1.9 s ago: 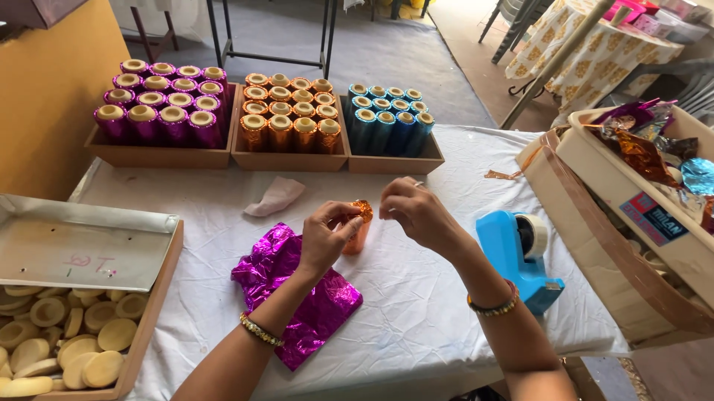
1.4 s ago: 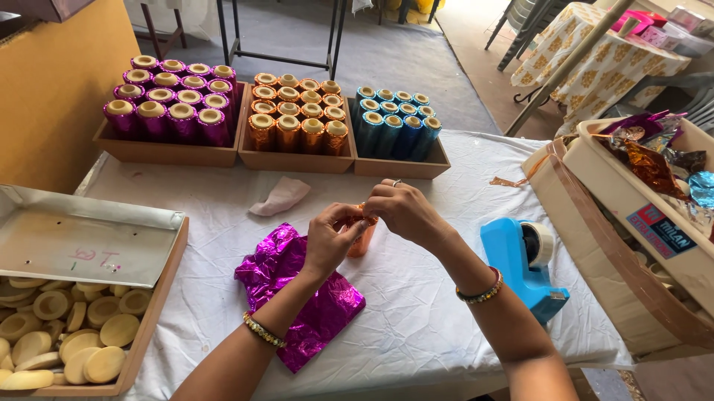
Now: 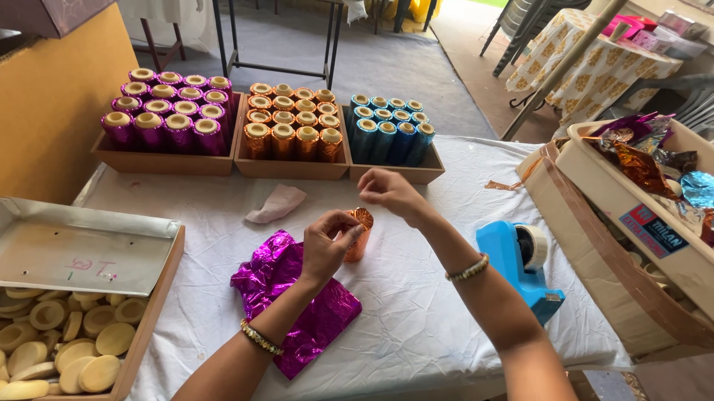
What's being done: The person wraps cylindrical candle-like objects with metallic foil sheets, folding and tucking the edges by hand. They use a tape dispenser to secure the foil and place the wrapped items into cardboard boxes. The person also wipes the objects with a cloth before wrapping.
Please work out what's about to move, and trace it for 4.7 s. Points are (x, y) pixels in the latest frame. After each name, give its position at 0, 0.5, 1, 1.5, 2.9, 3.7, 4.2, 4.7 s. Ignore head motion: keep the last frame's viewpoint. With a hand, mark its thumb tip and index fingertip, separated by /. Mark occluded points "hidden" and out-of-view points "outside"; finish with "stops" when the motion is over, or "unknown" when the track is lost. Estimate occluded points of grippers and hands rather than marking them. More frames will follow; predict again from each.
orange foil-wrapped cylinder: (357, 235) (356, 234) (356, 233) (369, 232) (364, 219) (362, 219) (355, 220) (368, 210)
left hand: (361, 227)/(357, 224) (360, 225)/(342, 206) (360, 227)/(332, 193) (353, 218)/(320, 179) (367, 242)/(356, 212) (359, 235)/(361, 228) (357, 238)/(375, 215) (328, 204)/(323, 191)
right hand: (359, 202)/(359, 193) (362, 235)/(357, 202) (355, 237)/(354, 198) (388, 242)/(382, 215) (364, 253)/(360, 224) (358, 245)/(365, 221) (355, 248)/(362, 223) (360, 241)/(364, 217)

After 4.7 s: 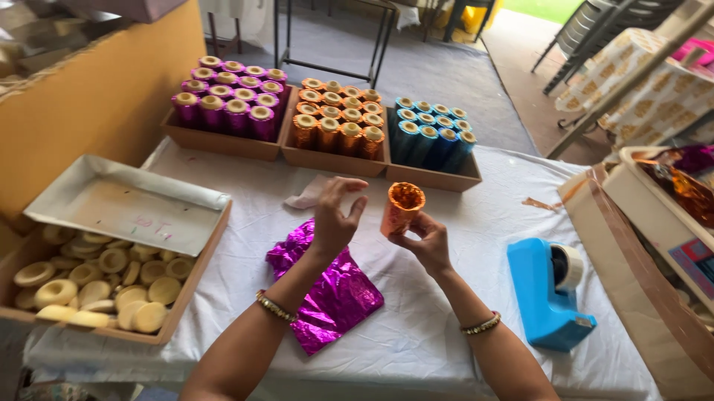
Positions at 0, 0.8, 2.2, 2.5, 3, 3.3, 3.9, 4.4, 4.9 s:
orange foil-wrapped cylinder: (402, 209) (243, 150) (173, 142) (174, 142) (176, 114) (266, 63) (290, 80) (291, 85) (291, 87)
left hand: (365, 197)/(362, 184) (283, 293)/(276, 273) (309, 316)/(300, 278) (310, 316)/(301, 280) (307, 312)/(297, 274) (307, 309)/(297, 274) (312, 315)/(303, 278) (314, 316)/(306, 283) (315, 317)/(307, 283)
right hand: (390, 239)/(397, 216) (240, 182)/(244, 163) (176, 170)/(186, 150) (177, 170)/(185, 149) (179, 143)/(187, 123) (259, 94)/(265, 73) (288, 109)/(295, 94) (284, 114)/(306, 95) (290, 120)/(307, 98)

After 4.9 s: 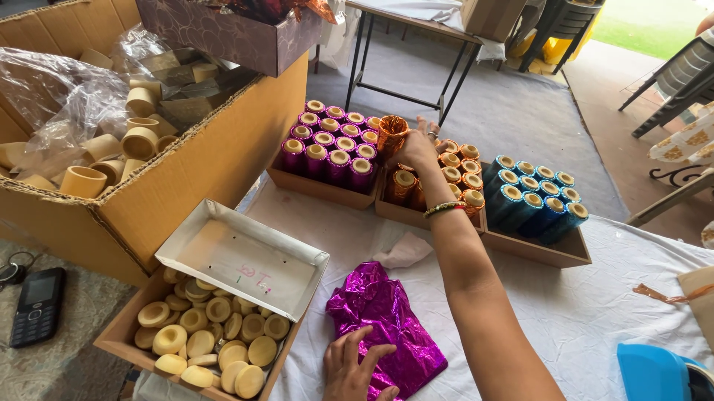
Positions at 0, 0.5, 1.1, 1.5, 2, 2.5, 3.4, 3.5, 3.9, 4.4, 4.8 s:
left hand: (393, 390)/(389, 350) (400, 388)/(389, 349) (398, 390)/(390, 348) (394, 388)/(389, 345) (397, 384)/(390, 352) (396, 373)/(386, 344) (473, 306)/(473, 282) (470, 306)/(474, 281) (479, 314)/(478, 291) (475, 316)/(474, 291) (471, 318)/(473, 291)
right hand: (384, 168)/(402, 147) (394, 152)/(420, 93) (392, 140)/(396, 106) (447, 132)/(468, 90) unknown

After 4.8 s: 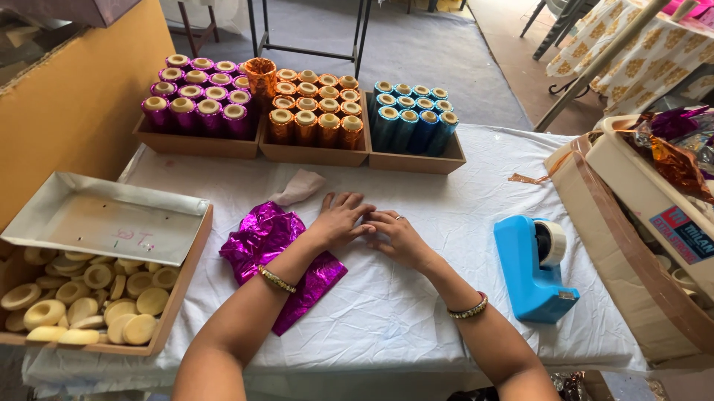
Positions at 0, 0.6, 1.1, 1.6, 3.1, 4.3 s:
magenta foil sheet: (279, 263) (279, 263) (209, 299) (252, 298) (288, 221) (290, 226)
left hand: (371, 229)/(372, 207) (370, 236)/(371, 206) (166, 154)/(172, 114) (211, 136)/(221, 120) unknown
right hand: (368, 245)/(364, 223) (370, 245)/(364, 223) (368, 244)/(362, 223) (269, 290)/(254, 263) (341, 238)/(331, 227) (344, 236)/(333, 227)

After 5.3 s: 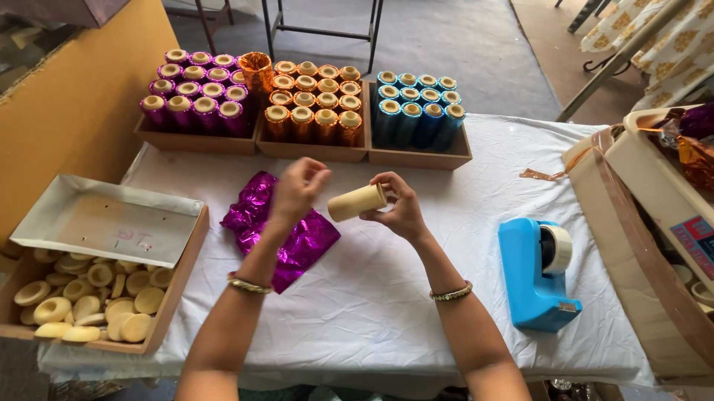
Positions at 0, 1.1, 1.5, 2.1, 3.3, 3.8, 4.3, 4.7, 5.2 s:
magenta foil sheet: (279, 232) (274, 219) (239, 210) stops
pale pink wiping cloth: (309, 175) (309, 175) (304, 183) (331, 175) (365, 199) (345, 191) (350, 191) (367, 186) (370, 200)
bare cream cylinder: (357, 203) (375, 185) (380, 187) (384, 188) (362, 192) (371, 193) (380, 195) (377, 195) (373, 194)
left hand: (327, 173)/(321, 170) (284, 191)/(284, 164) (296, 199)/(284, 197) (326, 181)/(320, 174) (355, 206)/(347, 198) (336, 189)/(335, 180) (324, 177)/(342, 169) (350, 187)/(363, 167) (356, 191)/(363, 178)
right hand: (360, 216)/(371, 185) (378, 189)/(389, 184) (391, 184)/(399, 183) (395, 191)/(404, 188) (380, 196)/(383, 187) (362, 214)/(359, 214) (363, 212)/(359, 205) (355, 204)/(367, 186) (387, 188)/(386, 185)

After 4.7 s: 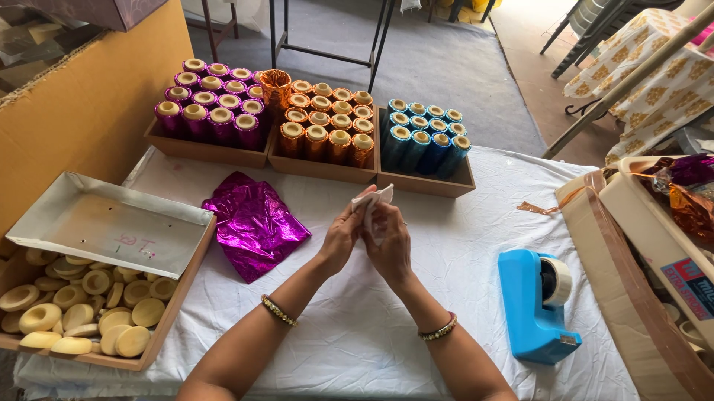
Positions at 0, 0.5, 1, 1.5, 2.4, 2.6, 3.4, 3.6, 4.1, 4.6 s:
pale pink wiping cloth: (374, 207) (375, 221) (354, 241) (350, 268) (346, 242) (345, 241) (359, 238) (349, 231) (347, 248) (345, 251)
bare cream cylinder: (382, 216) (379, 216) (375, 215) (371, 214) (405, 203) stops
left hand: (359, 207)/(372, 188) (364, 212)/(370, 199) (345, 201)/(353, 193) (362, 266)/(372, 221) (335, 215)/(332, 202) (336, 214)/(334, 195) (349, 256)/(347, 251) (354, 270)/(357, 265) (348, 297)/(359, 290) (362, 319)/(356, 311)
right hand: (363, 224)/(376, 207) (394, 211)/(393, 207) (364, 262)/(350, 260) (379, 231)/(379, 201) (364, 236)/(361, 222) (366, 251)/(344, 233) (375, 222)/(373, 215) (370, 210)/(365, 206) (357, 200)/(359, 198) (352, 209)/(352, 199)

